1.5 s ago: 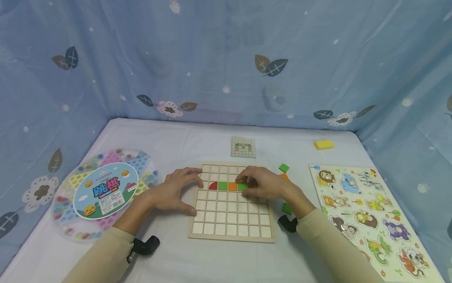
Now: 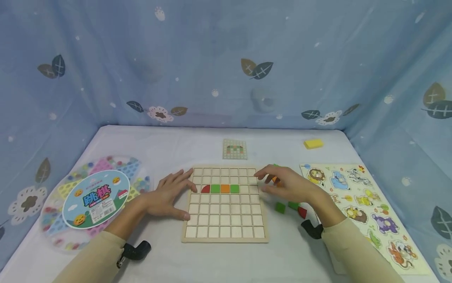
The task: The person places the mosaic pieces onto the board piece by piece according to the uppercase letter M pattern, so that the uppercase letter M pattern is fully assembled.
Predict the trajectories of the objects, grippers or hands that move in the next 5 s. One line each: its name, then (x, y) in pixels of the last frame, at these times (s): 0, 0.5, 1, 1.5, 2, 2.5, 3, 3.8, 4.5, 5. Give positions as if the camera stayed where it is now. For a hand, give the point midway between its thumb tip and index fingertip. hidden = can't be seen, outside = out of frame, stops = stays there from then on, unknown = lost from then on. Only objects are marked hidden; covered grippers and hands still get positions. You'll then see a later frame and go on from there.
red quarter-circle mosaic tile: (302, 212) (302, 212) (302, 212) (301, 210) (301, 210) (296, 209) (293, 199) (275, 182) (256, 178) (247, 179)
right hand: (260, 185) (279, 192) (292, 201) (296, 208) (299, 207) (294, 207) (293, 201) (277, 186) (258, 181) (248, 182)

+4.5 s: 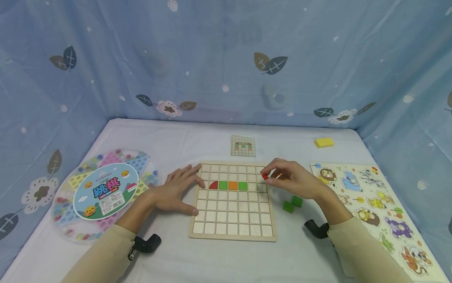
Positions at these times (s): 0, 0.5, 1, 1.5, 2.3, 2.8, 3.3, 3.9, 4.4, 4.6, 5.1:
red quarter-circle mosaic tile: (266, 176) (256, 177) (252, 182) (251, 184) stops
right hand: (267, 180) (257, 180) (253, 185) (250, 185) (250, 187) (250, 188) (254, 189) (274, 189) (289, 193) (292, 196) (296, 204)

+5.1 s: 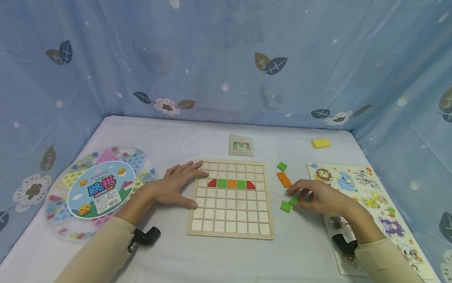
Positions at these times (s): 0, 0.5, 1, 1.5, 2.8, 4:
green square mosaic tile: (294, 201) (296, 204) (293, 195) (284, 189) (239, 178) (212, 188)
right hand: (294, 203) (297, 205) (295, 197) (286, 191) (241, 180) (210, 190)

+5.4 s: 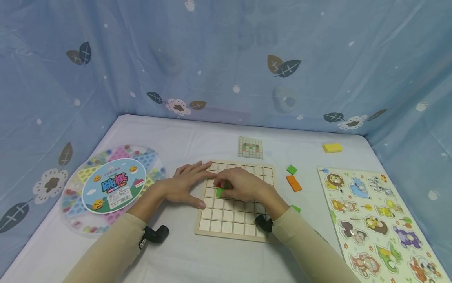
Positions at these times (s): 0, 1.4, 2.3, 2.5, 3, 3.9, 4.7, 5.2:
orange square mosaic tile: (296, 186) (296, 186) (296, 186) (296, 186) (296, 186) (297, 191) (287, 179) (275, 174)
right hand: (218, 191) (241, 188) (276, 185) (283, 184) (294, 187) (297, 192) (288, 181) (275, 176)

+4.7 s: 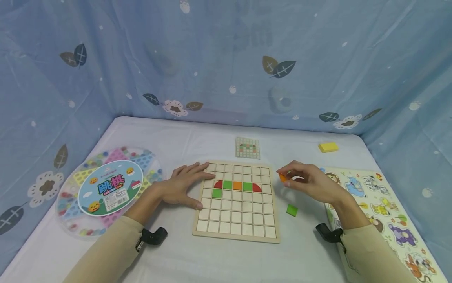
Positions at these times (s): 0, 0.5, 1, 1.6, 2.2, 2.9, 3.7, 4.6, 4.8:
orange square mosaic tile: (283, 178) (271, 173) (258, 172) (243, 173) (232, 179) (220, 189) (217, 198) (216, 203) (216, 203)
right hand: (285, 180) (272, 176) (259, 175) (244, 177) (232, 183) (218, 192) (215, 202) stops

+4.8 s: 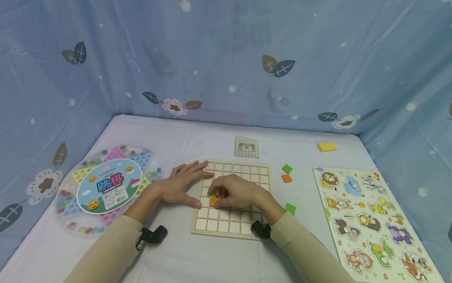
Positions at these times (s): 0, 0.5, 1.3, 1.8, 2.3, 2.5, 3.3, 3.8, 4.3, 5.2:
green square mosaic tile: (291, 208) (291, 208) (291, 208) (291, 208) (291, 208) (291, 208) (291, 209) (291, 207) (292, 200) (272, 179)
right hand: (213, 203) (215, 203) (247, 195) (263, 196) (278, 198) (283, 199) (290, 203) (290, 207) (294, 199) (276, 185)

